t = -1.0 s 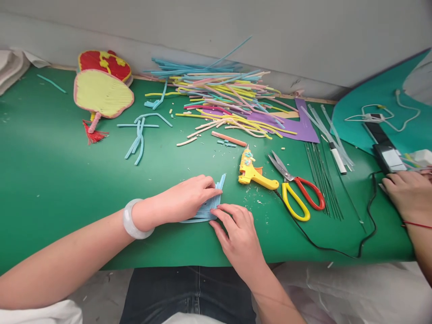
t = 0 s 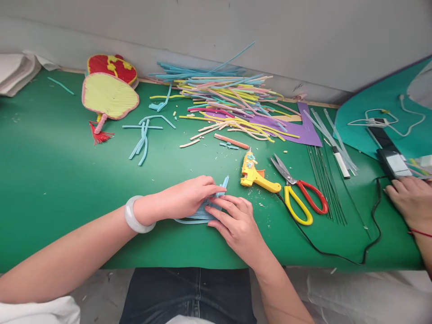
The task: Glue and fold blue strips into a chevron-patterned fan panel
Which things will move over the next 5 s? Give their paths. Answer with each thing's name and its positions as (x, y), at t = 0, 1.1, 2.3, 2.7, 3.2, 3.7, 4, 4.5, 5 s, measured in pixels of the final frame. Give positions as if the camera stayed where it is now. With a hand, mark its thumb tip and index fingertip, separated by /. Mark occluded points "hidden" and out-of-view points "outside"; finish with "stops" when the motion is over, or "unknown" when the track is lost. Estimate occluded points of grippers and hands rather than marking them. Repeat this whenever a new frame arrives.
blue chevron pipe-cleaner panel: (202, 211) (194, 205) stops
left hand: (209, 194)/(227, 192) (171, 220)/(173, 221) (170, 218)/(169, 221) (170, 218)/(168, 220) (169, 218)/(164, 222) (168, 216)/(164, 220) (167, 215)/(162, 219) (167, 216)/(163, 216) (191, 240)/(192, 217)
right hand: (211, 219)/(206, 208) (207, 222)/(198, 203) stops

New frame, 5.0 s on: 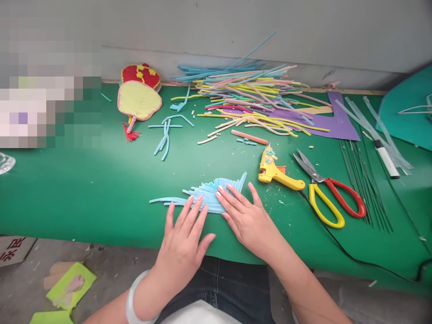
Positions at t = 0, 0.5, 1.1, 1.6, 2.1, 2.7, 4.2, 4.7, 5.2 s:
left hand: (208, 229)/(209, 208) (222, 237)/(217, 208) (199, 209)/(203, 210) (199, 207)/(201, 208) (199, 206)/(200, 210) (192, 208)/(196, 207) (212, 212)/(219, 204) (211, 210)/(216, 202) (235, 214)/(239, 197)
right hand: (225, 213)/(215, 195) (224, 213)/(214, 196) (225, 212)/(215, 195) (225, 212)/(215, 195) (225, 212)/(215, 195) (224, 212)/(215, 195) (226, 212)/(215, 194) (253, 195)/(246, 189) (247, 196)/(240, 194)

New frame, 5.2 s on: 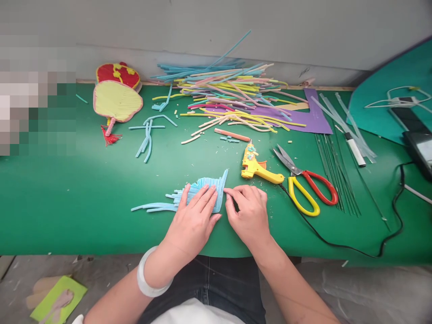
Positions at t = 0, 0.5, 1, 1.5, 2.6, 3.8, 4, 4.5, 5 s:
left hand: (218, 212)/(222, 195) (218, 211)/(222, 195) (219, 211)/(223, 198) (219, 211)/(224, 198) (185, 200)/(181, 204) (172, 203)/(171, 208) (164, 205)/(172, 212) (188, 223)/(197, 231) (190, 210)/(196, 221)
right hand: (230, 193)/(224, 192) (229, 194)/(223, 191) (230, 194)/(223, 191) (229, 195)/(222, 191) (244, 188)/(244, 190) (245, 187)/(244, 192) (245, 187)/(244, 192) (206, 226)/(200, 217) (214, 223)/(216, 238)

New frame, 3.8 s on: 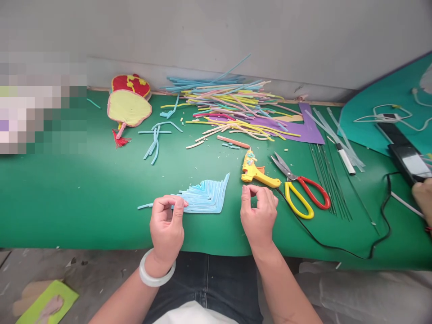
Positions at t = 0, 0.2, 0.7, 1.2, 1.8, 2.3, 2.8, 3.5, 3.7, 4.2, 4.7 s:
yellow hot glue gun: (253, 172) (253, 172) (253, 172) (253, 172) (252, 171) (268, 178) (257, 193) (254, 192) (254, 193) (255, 197) (255, 199)
left hand: (180, 200)/(178, 206) (173, 202)/(179, 209) (194, 219)/(201, 226) (195, 208)/(200, 218) (201, 210)/(207, 204) (223, 221)/(226, 199) stops
right hand: (245, 189)/(244, 194) (245, 189)/(244, 194) (210, 221)/(204, 214) (217, 219)/(219, 233) (246, 182)/(252, 161) (266, 186)/(263, 181) (252, 193)/(244, 209) (245, 191)/(243, 208) (245, 192)/(242, 211) (246, 196)/(244, 218) (246, 199)/(244, 222)

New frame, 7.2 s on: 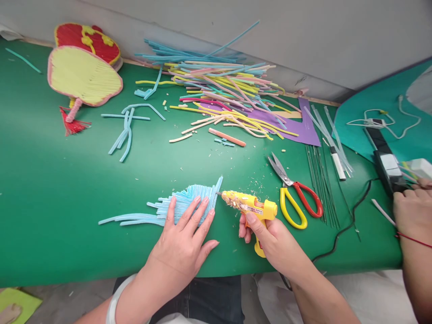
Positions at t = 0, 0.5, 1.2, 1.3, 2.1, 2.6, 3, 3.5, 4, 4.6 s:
yellow hot glue gun: (254, 207) (260, 205) (262, 203) (261, 203) (260, 203) (264, 200) stops
left hand: (214, 236)/(215, 214) (214, 236)/(216, 214) (232, 229)/(221, 201) (231, 229)/(220, 201) (231, 229)/(220, 199) (232, 229)/(221, 200) (232, 229)/(220, 200) (232, 229)/(220, 201) (231, 229)/(224, 202) (232, 229)/(220, 200)
right hand: (244, 211)/(241, 235) (251, 208)/(242, 225) (256, 208)/(242, 221) (255, 207)/(242, 220) (255, 206)/(241, 220) (262, 201)/(244, 214) stops

